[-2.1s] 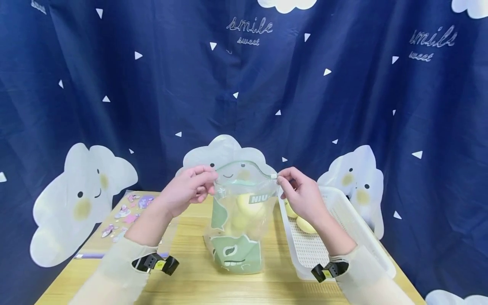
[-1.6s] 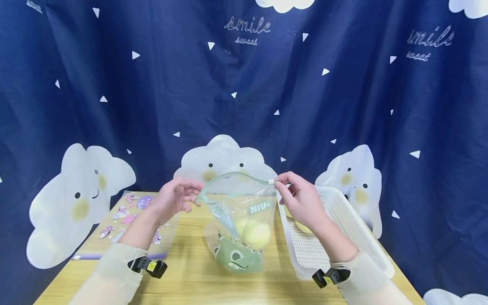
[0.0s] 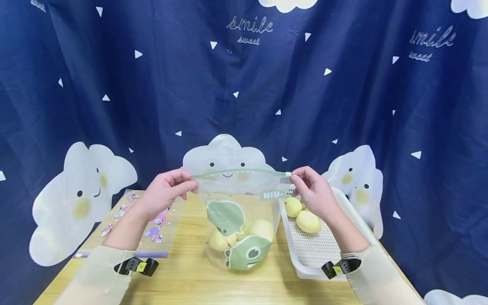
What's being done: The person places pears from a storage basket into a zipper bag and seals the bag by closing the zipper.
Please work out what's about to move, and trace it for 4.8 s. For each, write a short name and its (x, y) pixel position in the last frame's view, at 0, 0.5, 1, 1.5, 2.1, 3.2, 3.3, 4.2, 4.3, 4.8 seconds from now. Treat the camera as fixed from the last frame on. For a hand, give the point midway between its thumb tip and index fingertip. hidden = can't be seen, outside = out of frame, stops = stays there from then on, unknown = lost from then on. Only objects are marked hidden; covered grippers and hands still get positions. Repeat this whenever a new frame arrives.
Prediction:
left hand: (194, 186) (195, 178) (193, 177) (191, 179) (232, 167) (272, 181) (266, 181) (214, 180) (209, 180) (197, 180)

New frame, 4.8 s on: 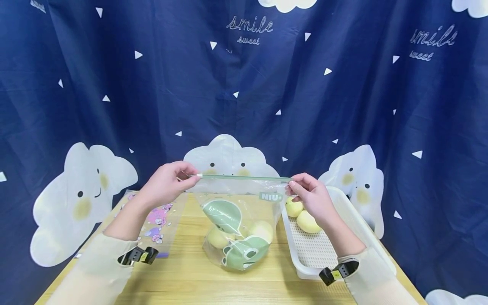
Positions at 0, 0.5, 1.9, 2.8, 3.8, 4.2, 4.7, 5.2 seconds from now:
green-printed zipper bag of pears: (239, 221) (241, 221) (243, 184) (244, 188) (245, 192) stops
purple-printed zipper bag: (149, 226) (149, 226) (149, 226) (149, 226) (149, 226) (149, 226) (149, 226) (154, 249)
left hand: (197, 180) (196, 186) (204, 157) (210, 162) (203, 170) (178, 193) unknown
right hand: (289, 184) (289, 184) (280, 171) (277, 175) (285, 182) (280, 195) (275, 223) (276, 223)

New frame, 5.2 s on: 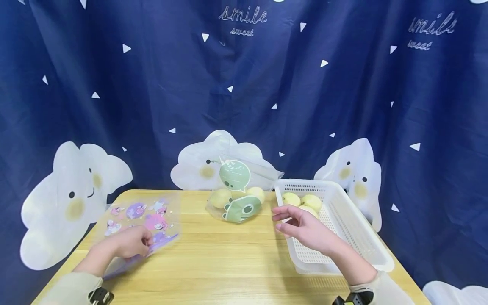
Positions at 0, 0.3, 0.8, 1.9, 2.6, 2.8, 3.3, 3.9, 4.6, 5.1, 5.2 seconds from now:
purple-printed zipper bag: (145, 245) (149, 254) (196, 246) (231, 228) (227, 232) (225, 235) (224, 235) (222, 235) (217, 235) stops
yellow pear: (308, 211) (308, 211) (308, 211) (308, 211) (308, 211) (308, 211) (308, 211) (308, 211) (308, 211) (308, 211) (301, 220)
right hand: (273, 221) (272, 220) (261, 221) (272, 208) (266, 210) (264, 211) (262, 212) (266, 207) (291, 191) (301, 212) (303, 214)

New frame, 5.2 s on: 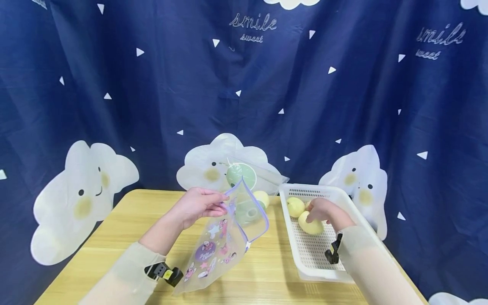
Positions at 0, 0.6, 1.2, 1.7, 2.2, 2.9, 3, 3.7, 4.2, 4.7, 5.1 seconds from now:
purple-printed zipper bag: (221, 237) (220, 237) (220, 237) (220, 235) (220, 236) (221, 236) (221, 236) (221, 237) (217, 237) (234, 228) (232, 228)
yellow pear: (310, 223) (310, 226) (308, 208) (306, 194) (298, 184) (273, 183) (270, 185) (254, 201) (253, 209) (225, 242) (222, 244)
left hand: (225, 200) (226, 200) (226, 199) (226, 198) (227, 198) (227, 198) (227, 198) (230, 197) (233, 196) (228, 187) (224, 187)
right hand: (308, 219) (308, 222) (307, 205) (307, 192) (300, 181) (275, 186) (272, 188) (254, 203) (250, 209) (271, 192) (286, 191)

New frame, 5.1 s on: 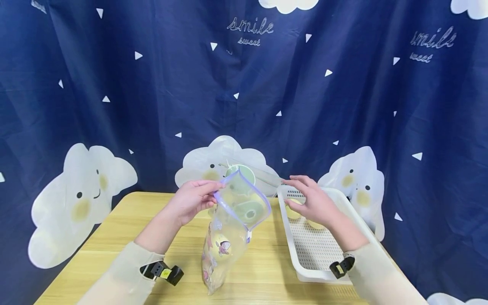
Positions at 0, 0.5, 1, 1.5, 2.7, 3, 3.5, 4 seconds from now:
yellow pear: (316, 224) (316, 224) (316, 224) (313, 217) (304, 185) (293, 183) (274, 180) (259, 187)
right hand: (284, 192) (300, 198) (311, 214) (313, 220) (302, 186) (292, 185) (273, 185) (257, 192)

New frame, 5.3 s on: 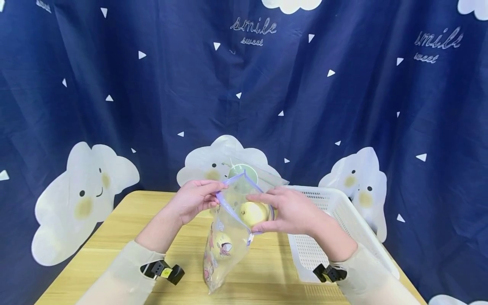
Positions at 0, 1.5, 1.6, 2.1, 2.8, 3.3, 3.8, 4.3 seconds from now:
yellow pear: (222, 244) (220, 266) stops
yellow pear: (254, 213) (219, 247) stops
yellow pear: (295, 208) (295, 208) (295, 208) (294, 207) (302, 199) (299, 185) (277, 185) (256, 190)
right hand: (248, 216) (292, 199) (291, 202) (292, 211) (298, 200) (296, 190) (276, 195) (253, 201)

